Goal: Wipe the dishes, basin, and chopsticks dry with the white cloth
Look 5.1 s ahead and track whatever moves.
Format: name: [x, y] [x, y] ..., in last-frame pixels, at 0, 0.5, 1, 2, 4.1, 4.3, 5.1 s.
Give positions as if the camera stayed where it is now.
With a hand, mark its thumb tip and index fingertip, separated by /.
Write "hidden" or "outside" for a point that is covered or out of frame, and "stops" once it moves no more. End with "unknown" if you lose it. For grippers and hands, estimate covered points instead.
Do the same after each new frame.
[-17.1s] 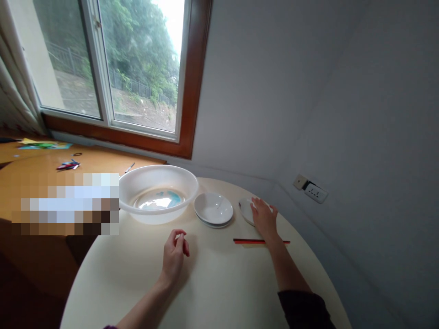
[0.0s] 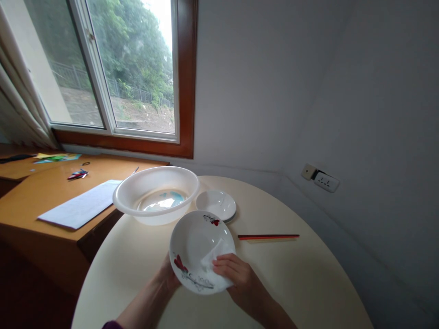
white cloth: [218, 262] [208, 273] [211, 274] [198, 299] [213, 301] [224, 276] [249, 282]
white bowl with red flower pattern: [202, 252] [204, 246] [200, 254] [206, 262] outside [223, 327] [214, 287]
right hand: [223, 272]/[211, 275] [207, 283]/[198, 274] [215, 285]/[203, 286] [195, 304]/[184, 283] outside/[171, 300] outside/[189, 263] [256, 271]/[232, 255]

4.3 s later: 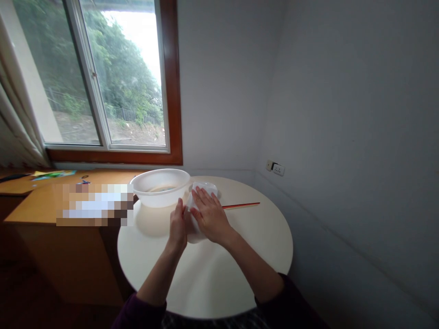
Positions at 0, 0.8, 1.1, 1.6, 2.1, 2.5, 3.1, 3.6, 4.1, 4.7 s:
white cloth: [204, 192] [219, 203] [208, 221] [208, 221] [209, 218] [209, 216] [200, 208] [203, 187] [216, 201] [210, 200]
white bowl with red flower pattern: [205, 207] [201, 198] [207, 198] [211, 198] [212, 204] [211, 204] [208, 201] [201, 207] [194, 207] [197, 206]
right hand: [189, 208]/[189, 192] [221, 198]/[210, 193] [213, 203]/[198, 203] [218, 207]/[200, 210] [216, 217]/[205, 208] [216, 216]/[203, 209] [199, 234]/[189, 217] [204, 199]/[201, 184] [211, 217]/[206, 203] [206, 213]/[203, 211]

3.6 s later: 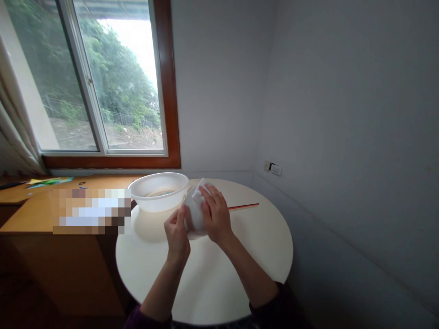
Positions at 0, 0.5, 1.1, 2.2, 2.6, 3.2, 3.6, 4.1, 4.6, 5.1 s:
white cloth: [200, 190] [214, 203] [208, 203] [210, 230] [210, 229] [208, 234] [208, 235] [207, 236] [208, 235] [207, 229]
white bowl with red flower pattern: [199, 210] [192, 210] [194, 210] [209, 167] [217, 174] [205, 185] [204, 188] stops
left hand: [184, 203]/[190, 210] [175, 204]/[181, 204] [179, 206]/[184, 207] [211, 158]/[207, 163] [218, 176]/[214, 178] [212, 193]/[208, 196] [210, 195]/[206, 199] [209, 196]/[205, 200] [209, 196]/[206, 201] [209, 197]/[211, 196]
right hand: [202, 202]/[197, 187] [209, 220]/[204, 206] [203, 216]/[201, 214] [215, 236]/[212, 235] [216, 237]/[215, 232] [213, 243]/[213, 235] [213, 244]/[212, 236] [211, 244]/[211, 238] [213, 244]/[212, 236] [213, 235]/[214, 232]

